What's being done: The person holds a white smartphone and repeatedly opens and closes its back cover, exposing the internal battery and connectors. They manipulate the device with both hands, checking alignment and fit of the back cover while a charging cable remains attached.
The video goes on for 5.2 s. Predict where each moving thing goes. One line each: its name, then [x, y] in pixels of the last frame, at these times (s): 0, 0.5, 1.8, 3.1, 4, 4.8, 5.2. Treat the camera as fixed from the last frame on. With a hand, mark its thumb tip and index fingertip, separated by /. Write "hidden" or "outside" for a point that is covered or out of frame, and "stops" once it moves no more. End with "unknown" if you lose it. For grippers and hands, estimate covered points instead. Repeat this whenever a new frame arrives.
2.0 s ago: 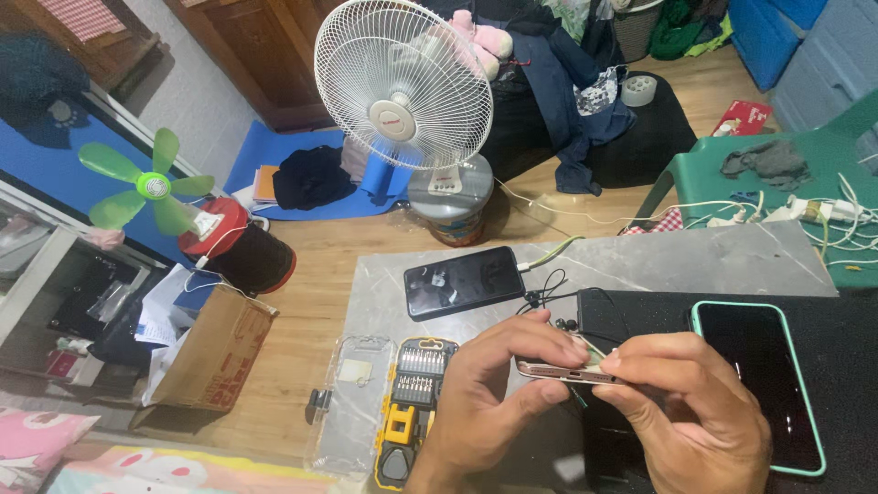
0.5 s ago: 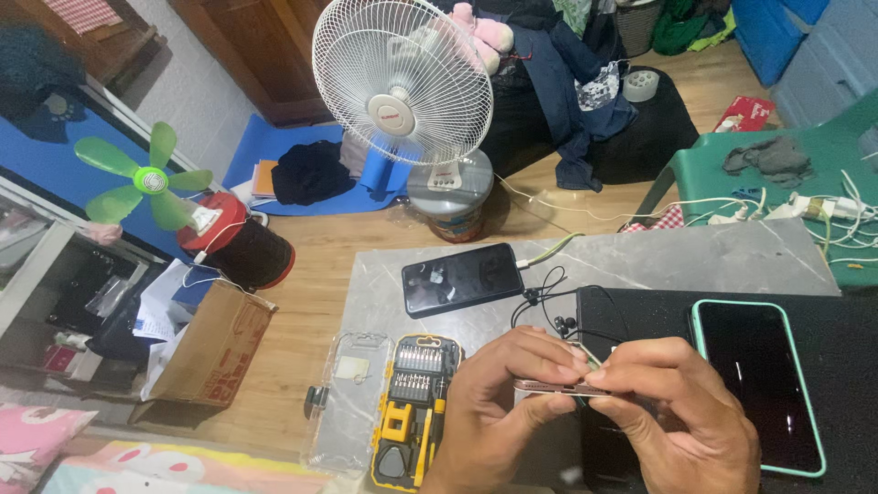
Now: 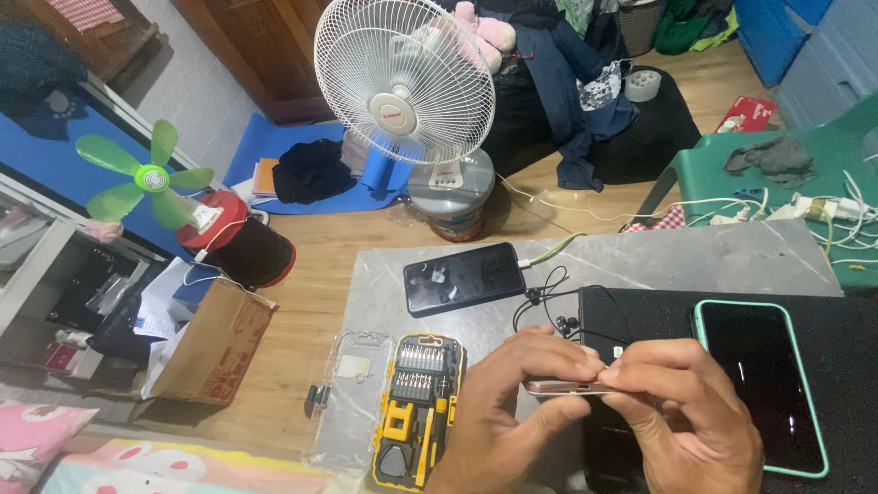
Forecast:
white and rose-gold smartphone: [571, 387] [579, 380] [572, 384] [580, 383] [580, 384] [546, 373] [551, 383]
left hand: [586, 409]/[581, 376] [557, 395]/[561, 374] [542, 411]/[547, 379] [570, 408]/[561, 391] [555, 405]/[555, 386] [592, 391]/[498, 303] [602, 400]/[526, 316]
right hand: [601, 393]/[613, 371] [610, 386]/[618, 368] [591, 402]/[611, 387] [600, 400]/[620, 382] [599, 409]/[616, 392] [576, 421]/[591, 377] [601, 418]/[584, 373]

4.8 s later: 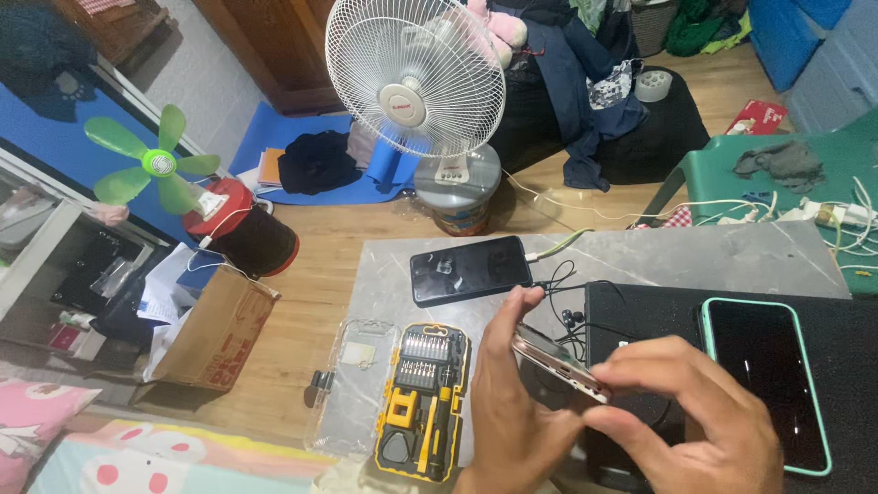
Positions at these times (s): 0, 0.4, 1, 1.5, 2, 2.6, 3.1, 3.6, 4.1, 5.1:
white and rose-gold smartphone: [558, 366] [563, 376] [568, 375] [572, 373] [569, 371] [564, 374] [565, 371] [560, 370] [564, 370] [575, 377]
left hand: [604, 387]/[513, 295] [613, 395]/[541, 308] [594, 387]/[544, 308] [605, 387]/[546, 306] [600, 382]/[525, 302] [603, 384]/[516, 307] [609, 381]/[511, 304] [603, 372]/[507, 300] [611, 377]/[519, 301] [554, 377]/[571, 363]
right hand: [587, 416]/[604, 372] [612, 413]/[596, 367] [627, 426]/[594, 368] [617, 413]/[599, 371] [616, 408]/[598, 360] [617, 408]/[596, 373] [587, 402]/[588, 370] [580, 401]/[590, 375] [589, 390]/[603, 370] [606, 394]/[615, 369]

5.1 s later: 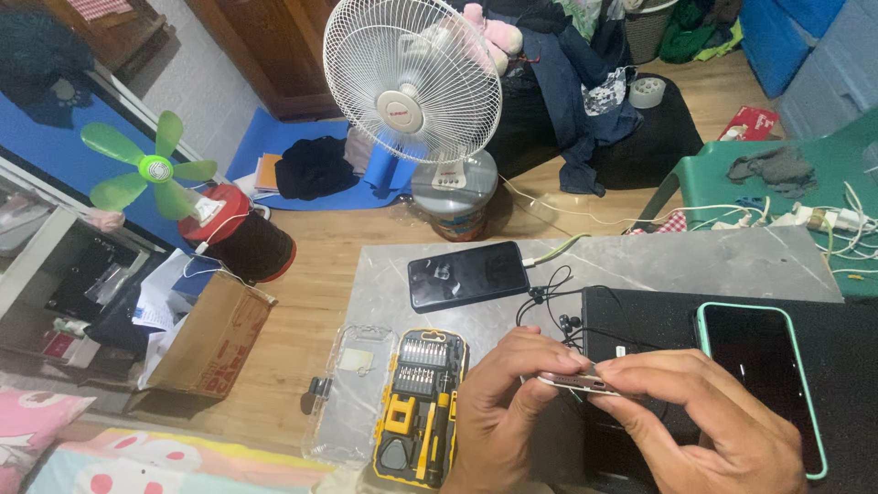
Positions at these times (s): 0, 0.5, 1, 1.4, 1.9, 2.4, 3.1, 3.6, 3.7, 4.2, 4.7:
left hand: [551, 384]/[568, 369] [558, 385]/[572, 368] [568, 393]/[567, 372] [571, 388]/[569, 363] [573, 397]/[568, 374] [558, 377]/[560, 360] [563, 377]/[562, 355] [555, 377]/[552, 358] [561, 379]/[558, 359] [575, 390]/[570, 370] [578, 394]/[574, 371]
right hand: [603, 400]/[612, 375] [609, 399]/[617, 378] [591, 402]/[602, 374] [586, 389]/[602, 369] [580, 389]/[602, 376] [606, 388]/[602, 362] [597, 384]/[595, 363] [604, 392]/[599, 365] [607, 391]/[602, 366] [610, 391]/[610, 373] [625, 391]/[626, 376]

